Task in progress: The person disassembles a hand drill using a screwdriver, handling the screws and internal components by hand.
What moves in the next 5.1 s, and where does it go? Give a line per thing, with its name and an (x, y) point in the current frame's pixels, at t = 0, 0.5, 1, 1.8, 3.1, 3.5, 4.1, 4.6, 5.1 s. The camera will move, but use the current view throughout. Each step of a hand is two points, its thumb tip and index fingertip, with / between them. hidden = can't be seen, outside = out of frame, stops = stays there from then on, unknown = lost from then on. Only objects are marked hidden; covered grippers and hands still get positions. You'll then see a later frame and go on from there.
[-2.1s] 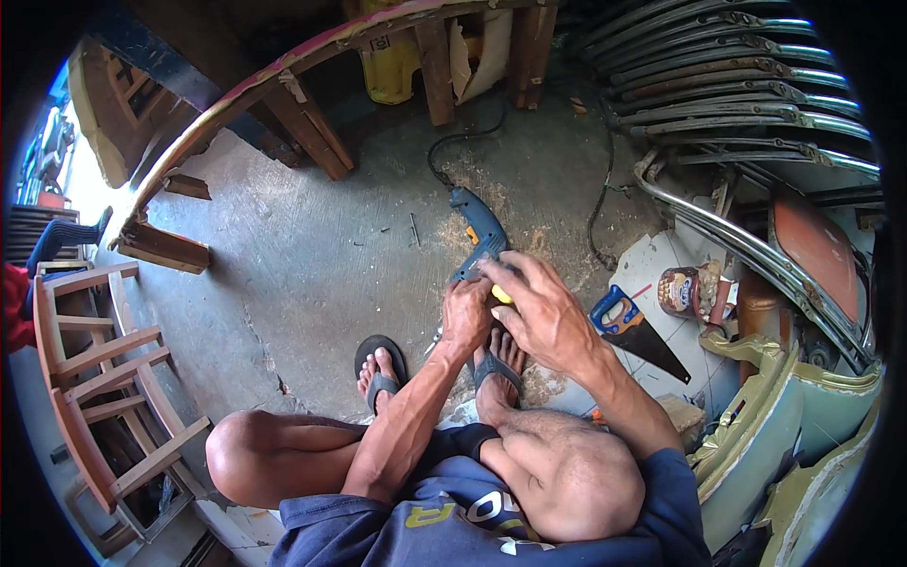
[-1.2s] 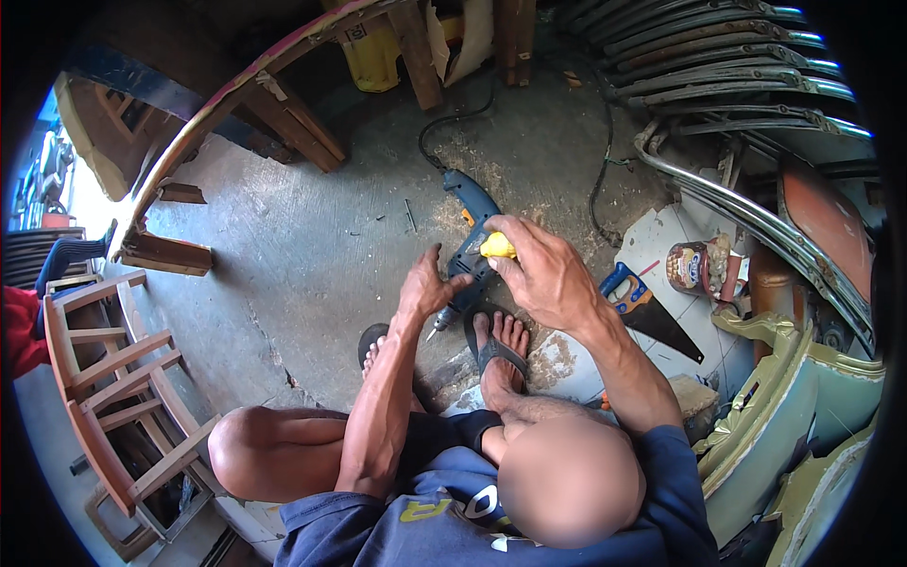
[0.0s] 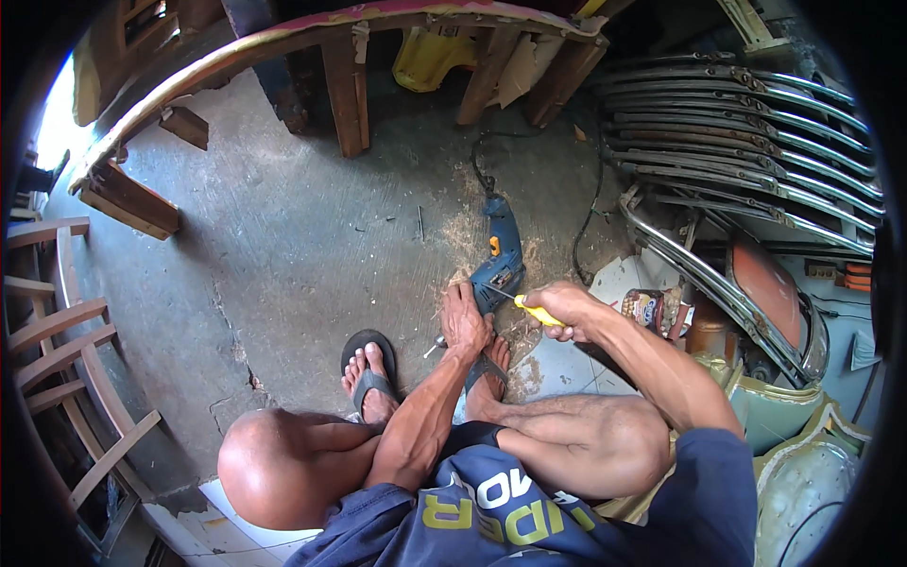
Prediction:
blue electric hand drill: (502, 264) (496, 260) (489, 266) (493, 263) (490, 261) (493, 257) (498, 278) (484, 306) (502, 282)
yellow-handled screwdriver: (524, 303) (512, 293) (498, 292) (514, 302) (555, 268) (544, 288) (536, 304) (506, 304) (487, 316)
left hand: (486, 316)/(464, 279) (492, 311)/(467, 280) (485, 316)/(458, 284) (495, 317)/(462, 278) (482, 313)/(443, 277) (476, 315)/(438, 277) (444, 322)/(448, 269) (422, 334)/(442, 286) (410, 328)/(419, 294)
right hand: (523, 299)/(524, 310) (517, 293)/(514, 279) (501, 299)/(507, 309) (500, 286)/(498, 287) (561, 282)/(563, 265) (550, 298)/(548, 286) (547, 319)/(547, 301) (522, 314)/(514, 301) (450, 318)/(453, 320)

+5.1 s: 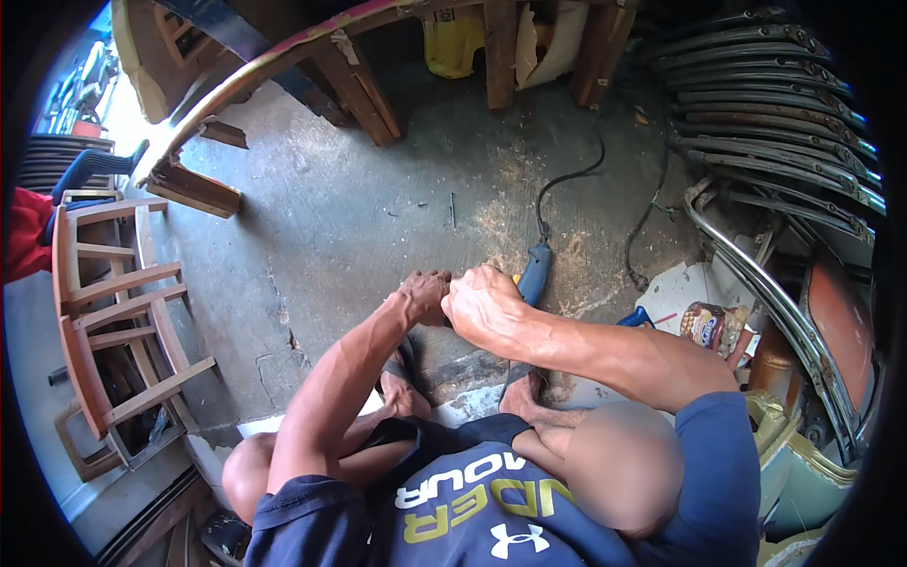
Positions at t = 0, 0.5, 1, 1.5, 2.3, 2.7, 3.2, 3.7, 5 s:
blue electric hand drill: (531, 281) (494, 296) stops
yellow-handled screwdriver: (503, 314) (487, 323) (473, 331) (476, 354) (509, 332) (514, 336) (523, 318) (484, 330) (503, 328)
left hand: (441, 316)/(457, 283) (421, 249)/(414, 242) (484, 330)/(481, 350) (475, 335)/(483, 350) (500, 325)/(505, 322) (477, 326)/(488, 332) (456, 343)/(449, 347) (511, 315)/(509, 311) (481, 320)/(491, 321)
right hand: (459, 311)/(465, 313) (469, 322)/(481, 326) (475, 314)/(467, 317) (480, 323)/(471, 331) (479, 326)/(491, 320) (502, 318)/(498, 328) (498, 300)/(502, 312) (496, 310)/(502, 306) (491, 353)/(503, 307)

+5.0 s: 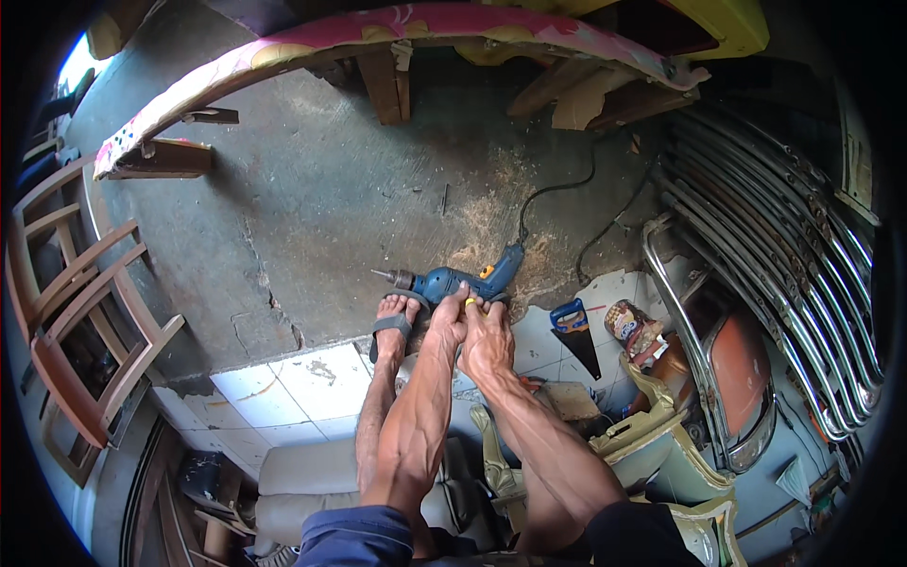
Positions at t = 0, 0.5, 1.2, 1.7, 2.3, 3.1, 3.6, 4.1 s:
left hand: (445, 282)/(455, 286) (427, 290)/(434, 292) (457, 284)/(465, 286) (406, 292)/(416, 297) (416, 288)/(425, 293) (456, 279)/(465, 284) stops

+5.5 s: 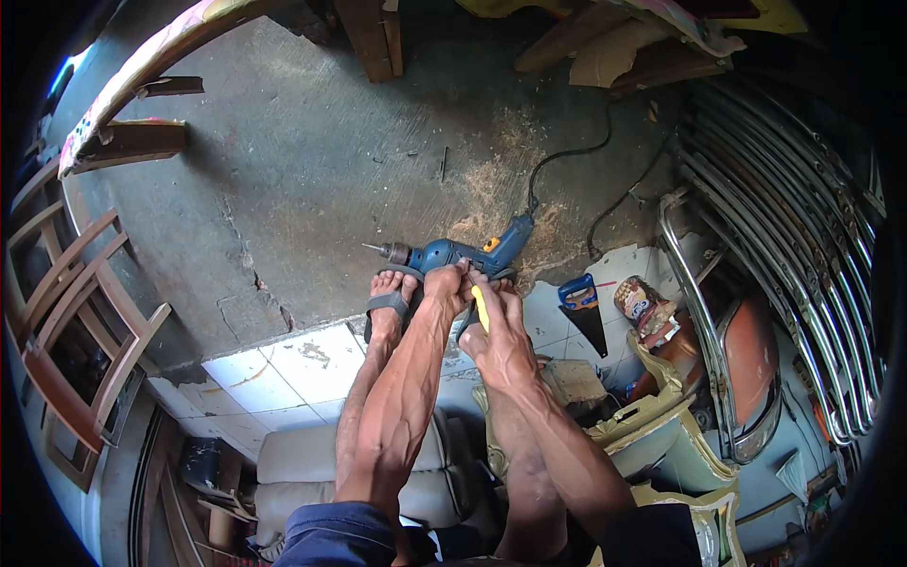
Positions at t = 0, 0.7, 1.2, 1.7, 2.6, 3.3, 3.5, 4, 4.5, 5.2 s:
blue electric hand drill: (475, 257) (475, 257) (475, 257) (475, 257) (475, 257) (475, 257) (475, 257) (475, 257) (475, 257) (519, 221)
yellow-handled screwdriver: (478, 299) (439, 310) (432, 328) (428, 323) (425, 319) (422, 323) (425, 325) (387, 278) (350, 245) (419, 199)
thin metal bit: (445, 163) (445, 163) (444, 166) (463, 177) hidden (448, 237) (448, 233) (502, 215) (546, 239) (558, 255)
left hand: (436, 262)/(449, 264) (448, 261)/(458, 261) (440, 269)/(449, 275) (434, 260)/(443, 269) (436, 262)/(439, 264) (434, 260)/(438, 263) (430, 255)/(432, 258) (447, 248)/(442, 237) (434, 213)/(423, 176) (483, 248)/(475, 210)
right hand: (475, 329)/(485, 279) (463, 192)/(474, 190) (438, 174)/(447, 164) (457, 185)/(460, 174) (450, 233)/(455, 229) (445, 227)/(444, 226) (443, 228)/(441, 229) (498, 204)/(495, 204) (545, 226)/(542, 227) (551, 247)/(550, 248)

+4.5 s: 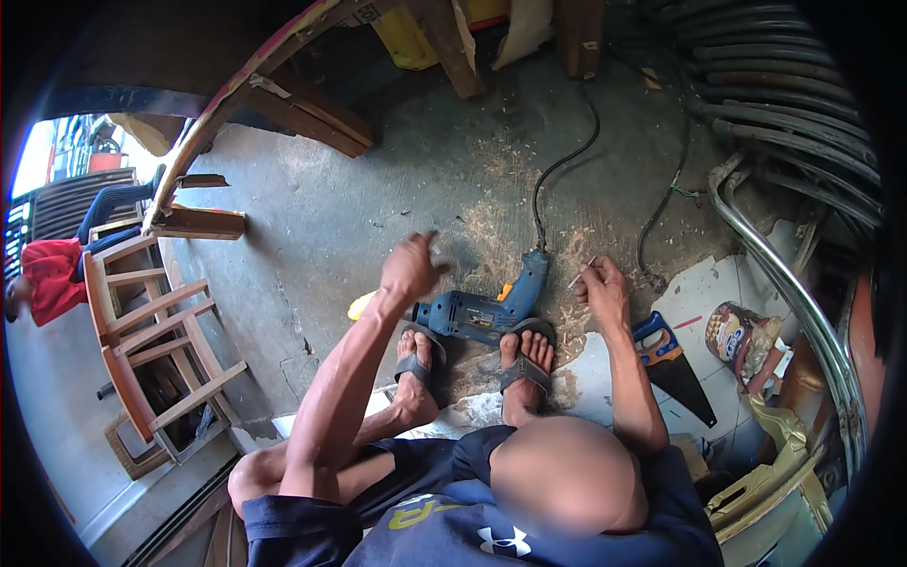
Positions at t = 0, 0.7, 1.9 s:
blue electric hand drill: (488, 316) (536, 258) (527, 268)
yellow-handled screwdriver: (364, 303) (424, 254) (437, 288)
thin metal bit: (581, 275) (604, 294) (579, 243)
left hand: (449, 268)/(434, 234) (506, 299)/(494, 259) (515, 327)/(499, 256)
right hand: (584, 263)/(583, 266) (601, 289)/(604, 292) (579, 237)/(576, 232)

